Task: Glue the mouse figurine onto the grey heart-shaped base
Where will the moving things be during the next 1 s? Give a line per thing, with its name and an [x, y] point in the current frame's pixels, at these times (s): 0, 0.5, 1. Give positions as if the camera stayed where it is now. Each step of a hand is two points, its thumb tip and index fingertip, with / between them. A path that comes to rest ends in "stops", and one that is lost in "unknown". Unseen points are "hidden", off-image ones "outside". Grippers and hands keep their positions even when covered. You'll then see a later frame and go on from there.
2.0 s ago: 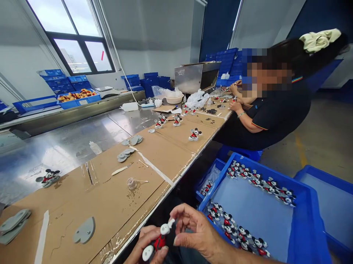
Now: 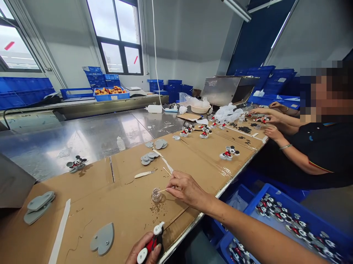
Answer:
thin wooden glue stick: [165, 190] [166, 190] [168, 206]
right hand: [167, 188]/[168, 191] [169, 187]/[170, 192] [170, 204]/[175, 207]

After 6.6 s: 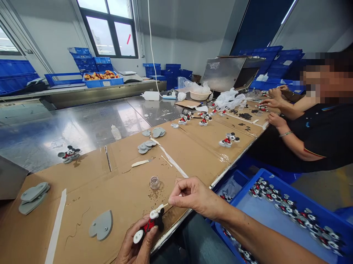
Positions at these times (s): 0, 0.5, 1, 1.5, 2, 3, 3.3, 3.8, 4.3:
thin wooden glue stick: [167, 205] [164, 177] [163, 178] [153, 214] [155, 227] [149, 226] [161, 178] [162, 179] [150, 222]
right hand: [170, 202]/[174, 204] [167, 176]/[168, 180] [166, 176]/[168, 181] [157, 208]/[164, 209] [159, 221]/[160, 230] [158, 214]/[160, 224] [165, 175]/[167, 181] [166, 175]/[167, 181] [156, 212]/[159, 217]

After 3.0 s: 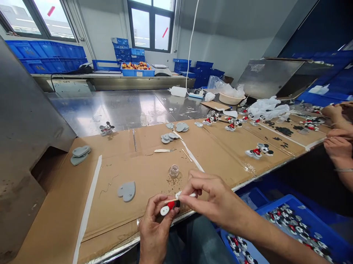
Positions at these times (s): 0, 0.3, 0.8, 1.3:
thin wooden glue stick: [174, 200] [185, 167] [184, 168] [175, 198]
right hand: [183, 194]/[185, 202] [189, 165]/[190, 170] [188, 165]/[189, 171] [181, 192]/[183, 197]

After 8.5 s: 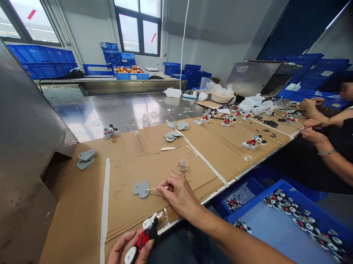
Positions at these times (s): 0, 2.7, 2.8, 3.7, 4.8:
red and black mouse figurine: hidden [175, 252] [179, 256] [191, 261] [157, 186]
thin wooden glue stick: [155, 188] [193, 167] stops
right hand: [160, 187]/[160, 191] [198, 227]/[183, 242] [196, 223]/[188, 248] outside [160, 191]/[163, 194]

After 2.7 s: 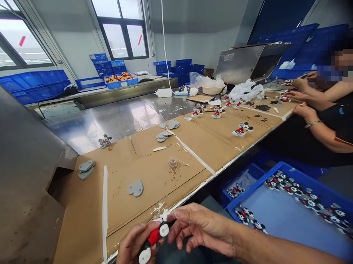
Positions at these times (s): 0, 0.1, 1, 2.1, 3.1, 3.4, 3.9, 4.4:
red and black mouse figurine: [155, 235] [158, 237] [169, 241] [144, 184] [143, 190] [144, 191] [141, 190] [140, 192]
right hand: [172, 213]/[165, 227] [172, 210]/[168, 232] [176, 243]/[176, 251] [144, 188]/[150, 190] [148, 197]/[151, 197] [147, 198]/[150, 198] [148, 196]/[150, 199] [148, 197]/[154, 201]

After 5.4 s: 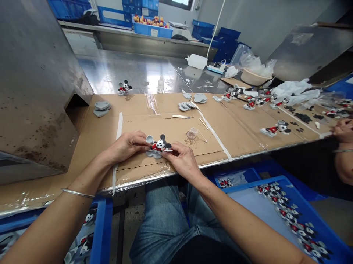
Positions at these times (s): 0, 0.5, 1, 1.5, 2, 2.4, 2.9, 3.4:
left hand: [151, 147]/[157, 148] [150, 148]/[154, 150] [150, 148]/[150, 153] [150, 146]/[147, 155] [150, 147]/[147, 154] [151, 147]/[143, 153] stops
right hand: [162, 153]/[163, 154] [162, 152]/[163, 156] [161, 153]/[162, 156] [161, 153]/[163, 156] [159, 155]/[163, 157] [160, 154]/[162, 155] [158, 154]/[162, 154] [156, 153]/[161, 139]

